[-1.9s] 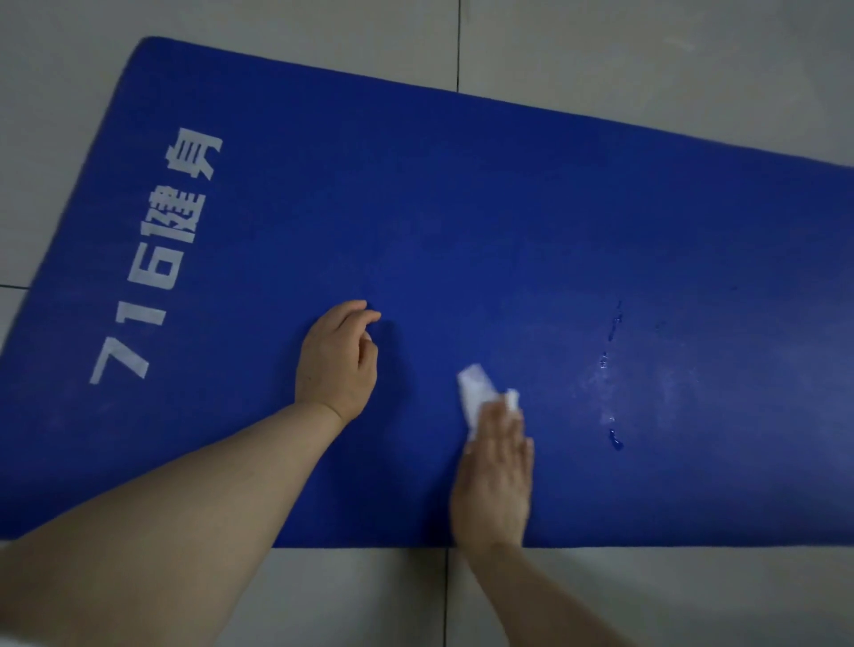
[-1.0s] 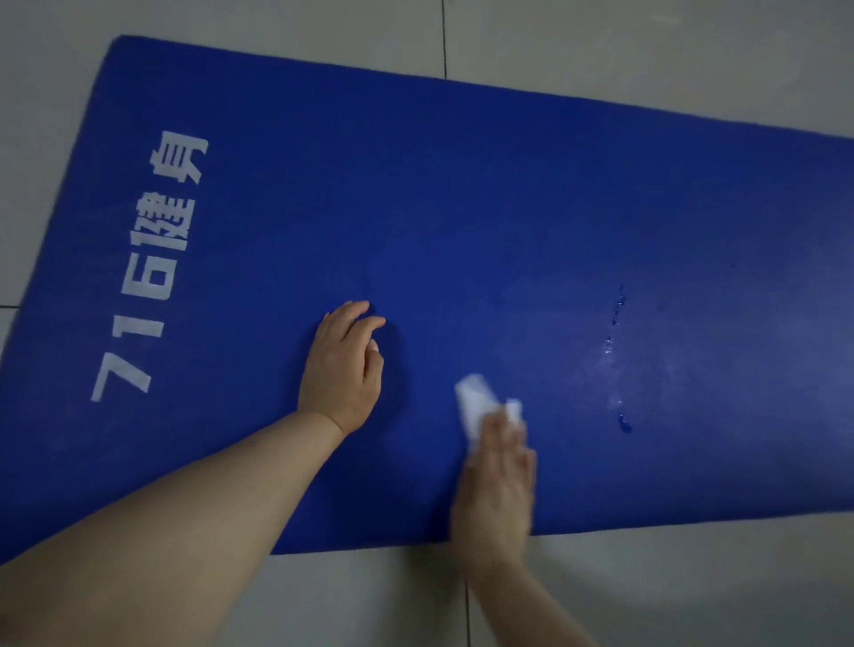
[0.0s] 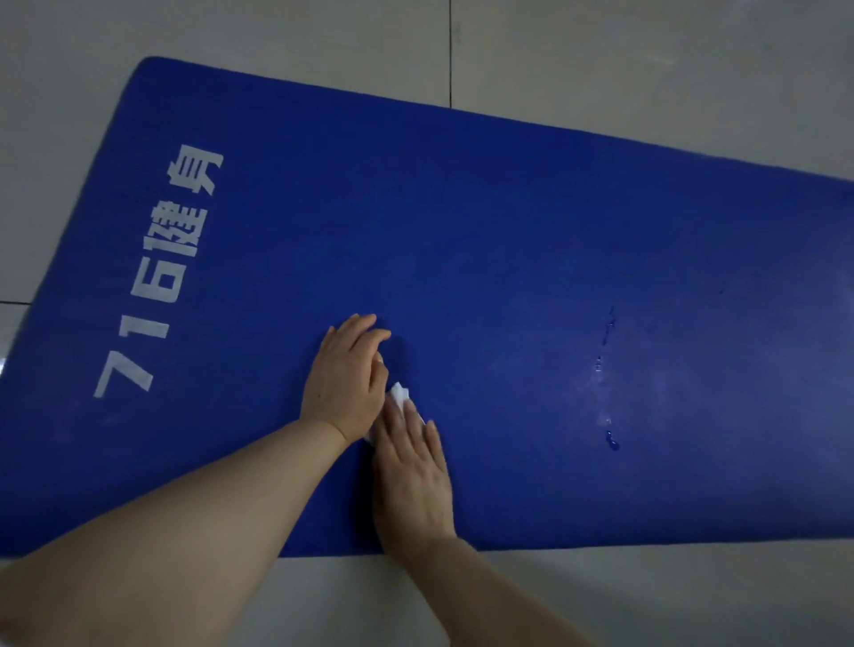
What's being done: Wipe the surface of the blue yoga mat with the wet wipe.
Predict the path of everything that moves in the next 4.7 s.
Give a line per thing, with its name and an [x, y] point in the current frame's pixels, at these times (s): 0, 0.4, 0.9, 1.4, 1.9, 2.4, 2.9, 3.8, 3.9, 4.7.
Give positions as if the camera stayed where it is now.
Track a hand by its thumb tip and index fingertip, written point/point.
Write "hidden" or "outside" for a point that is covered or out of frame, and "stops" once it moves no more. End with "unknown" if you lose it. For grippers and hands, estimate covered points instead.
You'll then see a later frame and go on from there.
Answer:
white wet wipe: [399, 399] [465, 395] [499, 281] [495, 273] [497, 269] [499, 258] [505, 123] [462, 112] [496, 119] [563, 131]
left hand: [371, 353]/[382, 330] [410, 348]/[418, 319] [417, 362]/[422, 331] [438, 333]/[435, 319] [460, 260]/[446, 223] [461, 224]/[463, 214] [481, 207]/[462, 192] stops
right hand: [384, 465]/[378, 407] [466, 443]/[474, 397] [502, 311]/[502, 277] [465, 313]/[492, 271] [473, 311]/[505, 267] [488, 286]/[489, 263] [506, 146]/[504, 124] [474, 134]/[467, 102] [508, 143]/[501, 114] [569, 156]/[562, 125]

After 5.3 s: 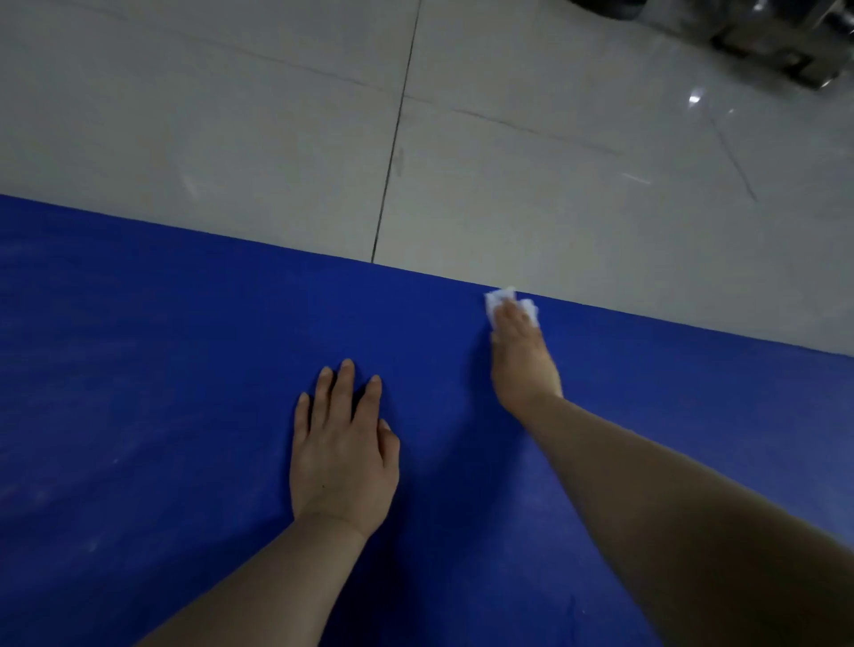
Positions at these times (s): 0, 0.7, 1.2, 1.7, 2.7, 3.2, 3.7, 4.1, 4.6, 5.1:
white wet wipe: [510, 306] [568, 355] [476, 366] [439, 385] [417, 407] [527, 418] [411, 444] [591, 476] [574, 499] [381, 582]
left hand: [381, 416]/[372, 370] [366, 421]/[364, 375] [361, 421]/[364, 376] [362, 419]/[364, 370] [357, 448]/[366, 405] [354, 500]/[362, 443] stops
right hand: [501, 336]/[503, 302] [559, 388]/[549, 345] [469, 403]/[461, 353] [421, 424]/[425, 370] [398, 459]/[394, 399] [521, 455]/[514, 395] [397, 501]/[392, 434] [568, 509]/[583, 455] [568, 550]/[565, 476] outside/[342, 595]

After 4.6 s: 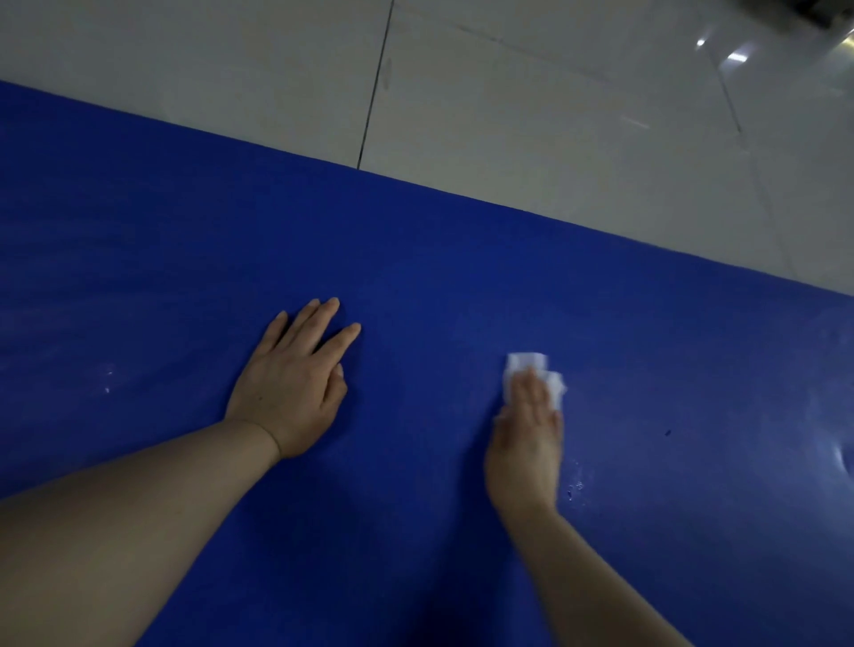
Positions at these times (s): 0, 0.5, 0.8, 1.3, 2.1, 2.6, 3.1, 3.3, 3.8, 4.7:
white wet wipe: [532, 378] [362, 431] [574, 436] [346, 455] [510, 457] [574, 484] [331, 516] [507, 499] [403, 531] [556, 587]
left hand: [338, 361]/[348, 324] [338, 362]/[348, 324] [335, 361]/[349, 323] [334, 360]/[346, 324] [294, 477]/[321, 434] stops
right hand: [524, 419]/[526, 359] [337, 509]/[327, 441] [554, 473]/[570, 418] [323, 539]/[315, 470] [489, 505]/[502, 438] [550, 525]/[564, 465] [308, 613]/[301, 525] [486, 554]/[494, 489] [393, 621]/[377, 535] [527, 641]/[541, 572]

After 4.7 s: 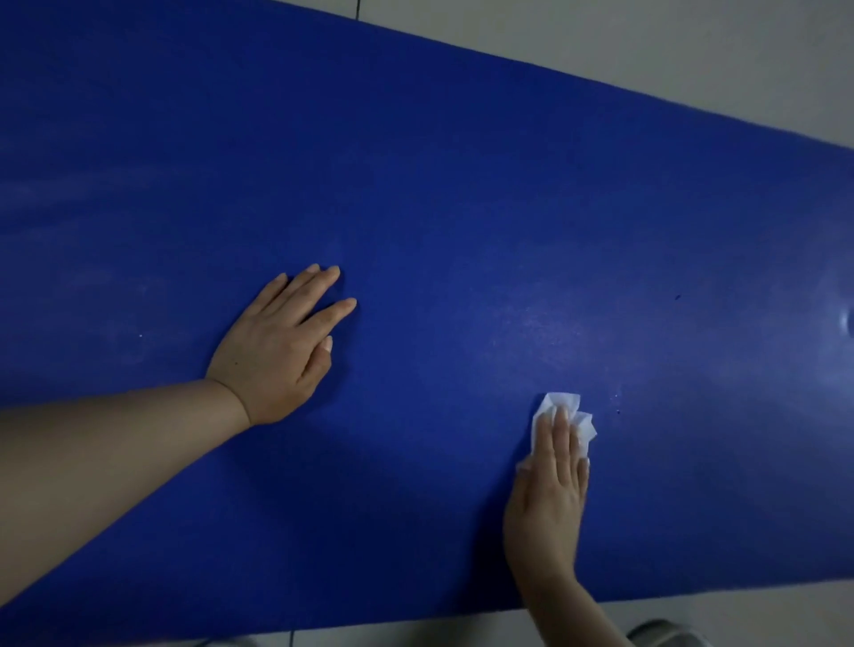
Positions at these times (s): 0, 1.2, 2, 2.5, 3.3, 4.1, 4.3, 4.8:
white wet wipe: [562, 422] [561, 420] [562, 414] [376, 476] [406, 523] [393, 537] [391, 541] [475, 315]
left hand: [328, 333]/[343, 301] [293, 423]/[273, 366] [298, 441]/[274, 381] [288, 451]/[273, 393] [276, 451]/[271, 394] [279, 450]/[270, 396] [284, 445]/[274, 397] [433, 316]/[442, 278]
right hand: [535, 463]/[549, 411] [529, 450]/[547, 399] [541, 448]/[555, 392] [352, 558]/[358, 484] [419, 607]/[388, 546] [441, 631]/[381, 590] [428, 618]/[375, 581] [472, 364]/[448, 320]

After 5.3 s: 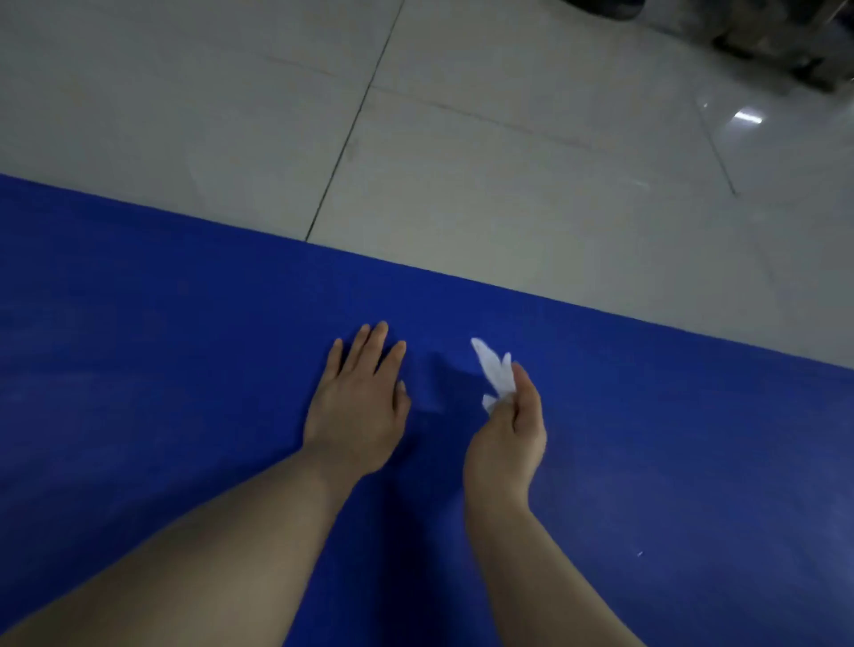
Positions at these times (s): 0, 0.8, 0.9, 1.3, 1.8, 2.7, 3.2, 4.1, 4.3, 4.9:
white wet wipe: [496, 374] [589, 316] [556, 306] [491, 292] [511, 308] [487, 271] [616, 336] [504, 365] [460, 369] [623, 454]
left hand: [398, 373]/[396, 330] [387, 354]/[377, 312] [388, 357]/[378, 314] [389, 357]/[379, 315] [391, 356]/[380, 311] [390, 353]/[381, 310] [391, 353]/[382, 310] [389, 353]/[381, 314] [391, 351]/[382, 313] [372, 443]/[372, 385]
right hand: [512, 397]/[509, 356] [563, 326]/[580, 307] [534, 317]/[550, 298] [486, 323]/[475, 287] [491, 335]/[503, 299] [469, 298]/[466, 255] [604, 371]/[617, 329] [489, 416]/[488, 345] [436, 408]/[443, 349] [612, 483]/[615, 449]

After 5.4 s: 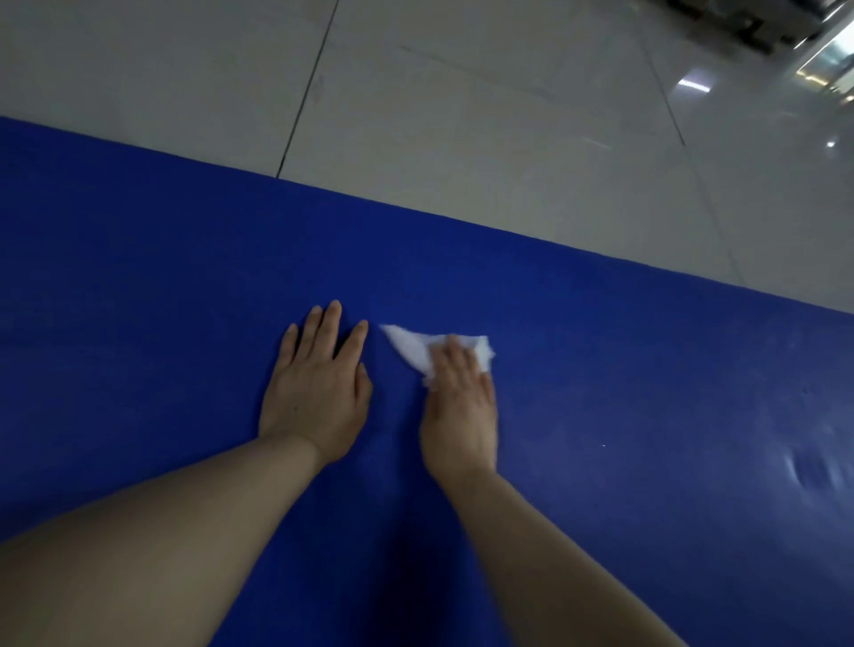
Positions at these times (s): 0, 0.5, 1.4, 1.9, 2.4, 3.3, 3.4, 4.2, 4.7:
white wet wipe: [443, 354] [447, 370] [436, 405] [493, 430] [406, 438] [477, 458] [579, 477] [613, 523] [500, 516]
left hand: [361, 359]/[358, 311] [358, 359]/[356, 313] [359, 357]/[356, 311] [358, 358]/[356, 312] [330, 461]/[343, 419] [335, 461]/[356, 410] stops
right hand: [448, 385]/[441, 333] [440, 409]/[438, 356] [440, 448]/[432, 387] [488, 478]/[482, 419] [389, 487]/[388, 414] [467, 509]/[453, 444] [559, 514]/[562, 457] [591, 567]/[600, 507] [495, 575]/[481, 496]

